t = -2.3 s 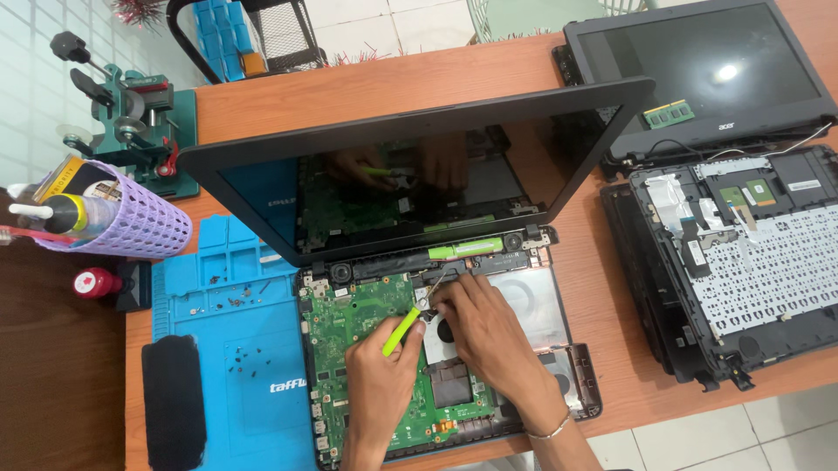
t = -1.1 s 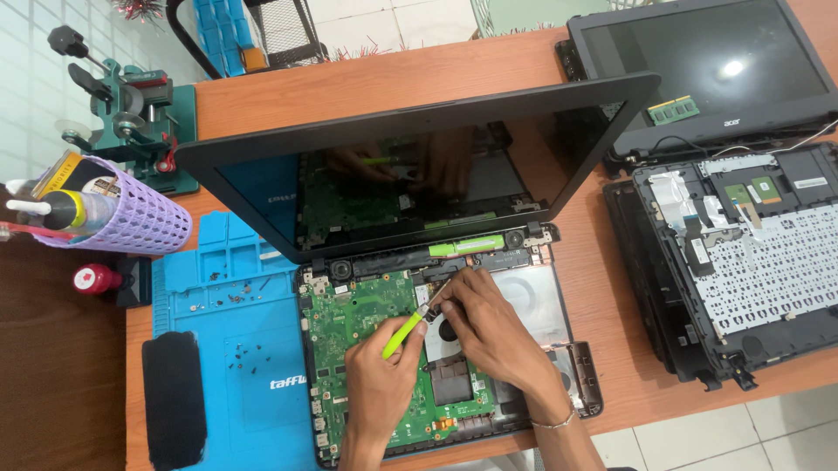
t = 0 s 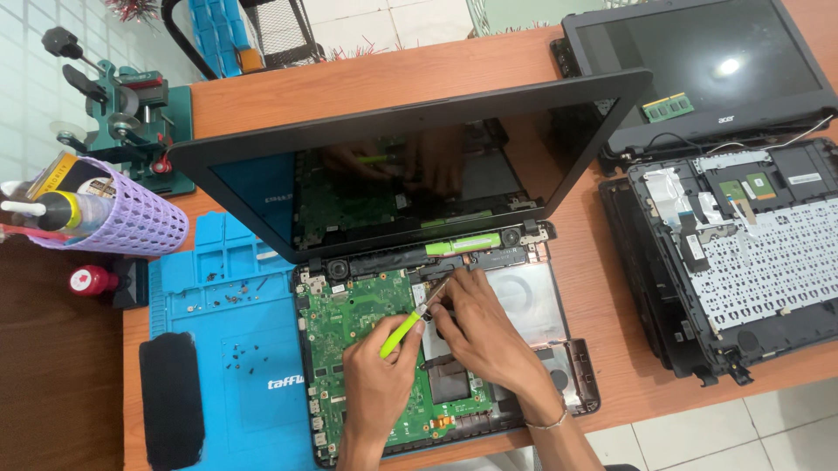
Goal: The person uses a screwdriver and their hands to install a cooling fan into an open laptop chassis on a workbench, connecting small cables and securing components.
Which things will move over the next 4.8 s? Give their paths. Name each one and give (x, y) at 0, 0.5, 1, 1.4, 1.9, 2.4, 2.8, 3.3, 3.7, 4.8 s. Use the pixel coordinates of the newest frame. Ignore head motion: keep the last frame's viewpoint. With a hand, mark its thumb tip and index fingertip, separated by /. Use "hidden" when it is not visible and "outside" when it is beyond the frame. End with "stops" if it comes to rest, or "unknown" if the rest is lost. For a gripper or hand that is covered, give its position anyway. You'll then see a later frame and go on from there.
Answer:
lime green screwdriver: (409, 323) (407, 324) (407, 326) (404, 323) (373, 325) (307, 350) (281, 362) (264, 366) (246, 367) (394, 345)
left hand: (420, 326)/(413, 322) (421, 326)/(416, 322) (419, 327)/(415, 325) (416, 325)/(409, 320) (390, 329)/(384, 323) (324, 349)/(327, 344) (290, 363)/(294, 356) (271, 368)/(278, 362) (243, 383)/(257, 375) (391, 355)/(406, 349)
right hand: (436, 309)/(444, 311) (434, 315)/(441, 307) (434, 299)/(438, 291) (448, 296)/(450, 294) (423, 314)/(427, 315) (365, 350)/(370, 346) (334, 343)/(326, 330) (313, 343)/(302, 332) (318, 362)/(318, 342) (455, 367)/(456, 311)

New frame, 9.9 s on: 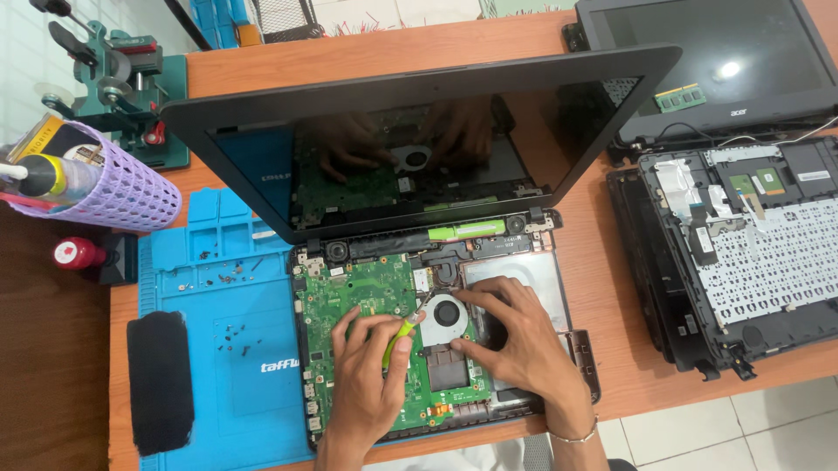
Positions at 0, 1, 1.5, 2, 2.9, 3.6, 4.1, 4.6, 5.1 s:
lime green screwdriver: (406, 328) (402, 329) (402, 331) (408, 332) (409, 333) (409, 332) (408, 327) (419, 306) (423, 301)
left hand: (403, 339)/(409, 331) (396, 336)/(406, 331) (396, 339)/(407, 331) (405, 341)/(414, 331) (407, 340)/(417, 337) (405, 340)/(415, 340) (404, 336)/(412, 333) (414, 314)/(423, 282) (417, 308)/(425, 284)

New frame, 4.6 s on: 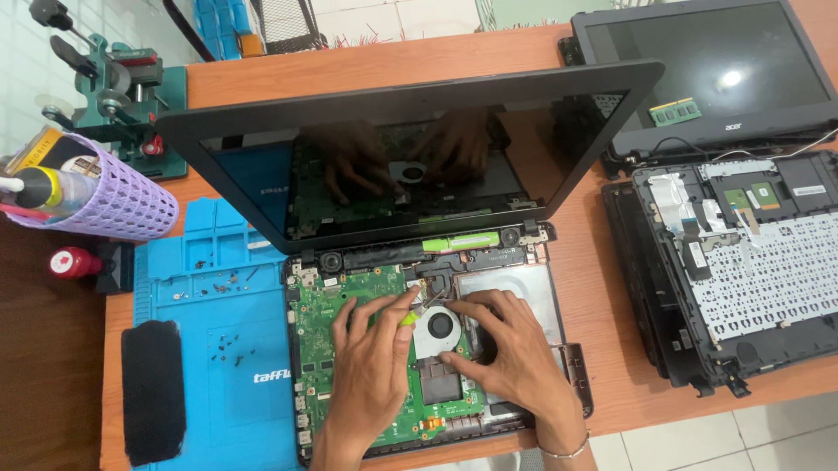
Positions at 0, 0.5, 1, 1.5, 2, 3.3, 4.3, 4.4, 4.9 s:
lime green screwdriver: (410, 318) (414, 313) (387, 285) (390, 281) (391, 281) (393, 286) (401, 291) stops
left hand: (404, 326)/(415, 293) (407, 320)/(417, 296) (380, 294)/(385, 288) (380, 291)/(388, 288) (382, 290)/(389, 285) (383, 297)/(394, 293) (393, 301)/(397, 293) stops
right hand: (442, 359)/(451, 307) (443, 358)/(453, 307) (440, 357)/(448, 300) (423, 347)/(425, 294) (424, 342)/(427, 293) (434, 338)/(425, 293) (432, 359)/(445, 301) stops

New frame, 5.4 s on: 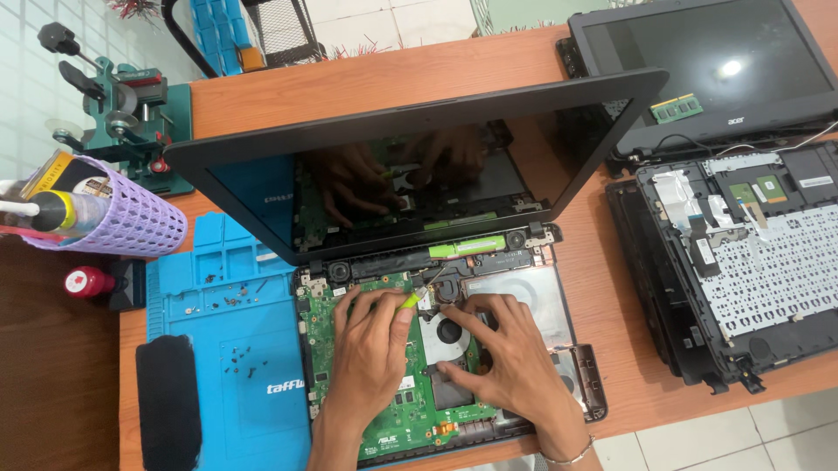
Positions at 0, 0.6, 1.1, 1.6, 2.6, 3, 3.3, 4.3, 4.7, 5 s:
lime green screwdriver: (412, 300) (413, 300) (409, 299) (418, 308) (412, 301) (419, 302) (425, 302) (425, 309) (411, 315) (405, 361)
left hand: (407, 310)/(410, 302) (406, 310)/(410, 304) (403, 309)/(407, 302) (410, 315)/(420, 302) (405, 311)/(410, 309) (410, 311)/(420, 299) (416, 308)/(427, 293) (418, 316)/(429, 294) (404, 320)/(413, 316) (418, 380)/(404, 354)

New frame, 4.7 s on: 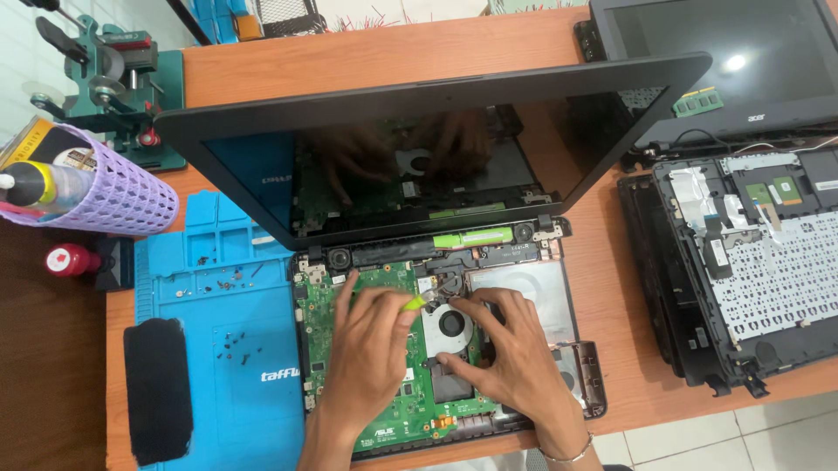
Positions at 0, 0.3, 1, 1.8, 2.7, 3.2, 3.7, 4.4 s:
lime green screwdriver: (415, 304) (407, 350) (420, 370) (419, 372) (439, 400) (435, 416) stops
left hand: (408, 309)/(417, 305) (420, 370)/(407, 343) (423, 375)/(419, 362) (418, 378)/(422, 362) (450, 417)/(436, 387) (454, 463)/(439, 403) (450, 461)/(440, 404) (449, 456)/(438, 402)
right hand: (443, 360)/(455, 303) (444, 361)/(456, 302) (443, 361)/(458, 303) (448, 362)/(469, 306) (464, 366)/(467, 305) (463, 368)/(464, 306) (460, 368)/(462, 305) (455, 366)/(455, 308)

